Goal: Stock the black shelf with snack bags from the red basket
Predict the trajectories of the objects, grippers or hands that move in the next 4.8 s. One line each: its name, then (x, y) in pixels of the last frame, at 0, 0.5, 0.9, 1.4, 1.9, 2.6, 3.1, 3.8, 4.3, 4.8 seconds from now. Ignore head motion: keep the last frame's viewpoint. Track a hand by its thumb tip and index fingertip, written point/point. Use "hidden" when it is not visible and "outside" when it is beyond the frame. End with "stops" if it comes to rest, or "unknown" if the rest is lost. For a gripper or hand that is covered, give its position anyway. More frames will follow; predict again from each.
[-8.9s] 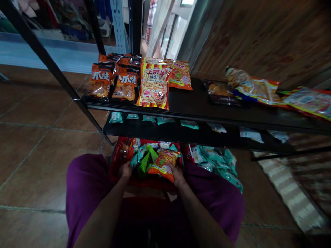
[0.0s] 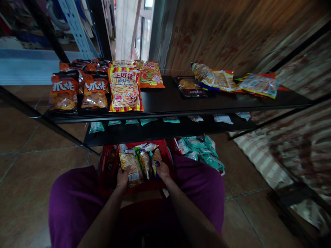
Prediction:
orange onion rings snack bag: (131, 168) (135, 166) (145, 162) (138, 165) (143, 170) (146, 170) (145, 170) (132, 158) (136, 159) (138, 161)
right hand: (156, 164)/(154, 159) (140, 177)/(141, 165) (151, 170)/(148, 162) (152, 172)/(146, 164) (153, 152)/(151, 151) (155, 151)/(154, 151) (155, 151)/(154, 152) (148, 170)/(146, 162) (150, 174)/(147, 167) (149, 166)/(146, 160)

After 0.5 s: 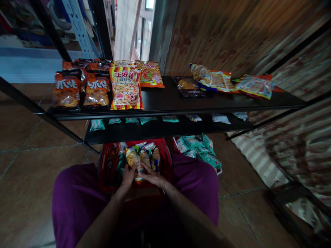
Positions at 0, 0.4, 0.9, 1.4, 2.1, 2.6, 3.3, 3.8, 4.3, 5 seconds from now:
orange onion rings snack bag: (134, 164) (145, 160) (138, 163) (143, 167) (146, 168) (145, 167) (132, 156) (136, 157) (138, 159) (142, 158)
right hand: (140, 174)/(141, 163) (151, 168)/(148, 160) (151, 169)/(145, 161) (153, 150)/(151, 149) (154, 149)/(154, 150) (154, 149)/(154, 150) (147, 167)/(146, 160) (149, 171)/(147, 164) (149, 163)/(146, 158) (150, 164)/(146, 158)

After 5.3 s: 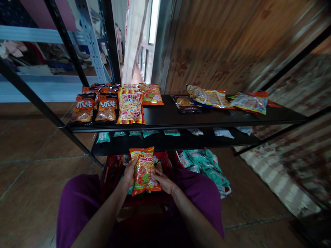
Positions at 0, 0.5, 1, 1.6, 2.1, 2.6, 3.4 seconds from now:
orange onion rings snack bag: (144, 171) (148, 167) (147, 168) (143, 171) (143, 170) (140, 168) (137, 164)
left hand: (137, 159)/(138, 159) (141, 166)/(141, 163) (142, 180)/(140, 171) (139, 184)/(139, 177) (139, 183)/(138, 176) (137, 182)/(137, 175) (133, 161)/(139, 159)
right hand: (151, 174)/(148, 170) (153, 170)/(151, 168) (153, 170)/(151, 168) (151, 187)/(149, 174) (152, 188)/(150, 173) (150, 181)/(149, 171) (145, 189)/(142, 174)

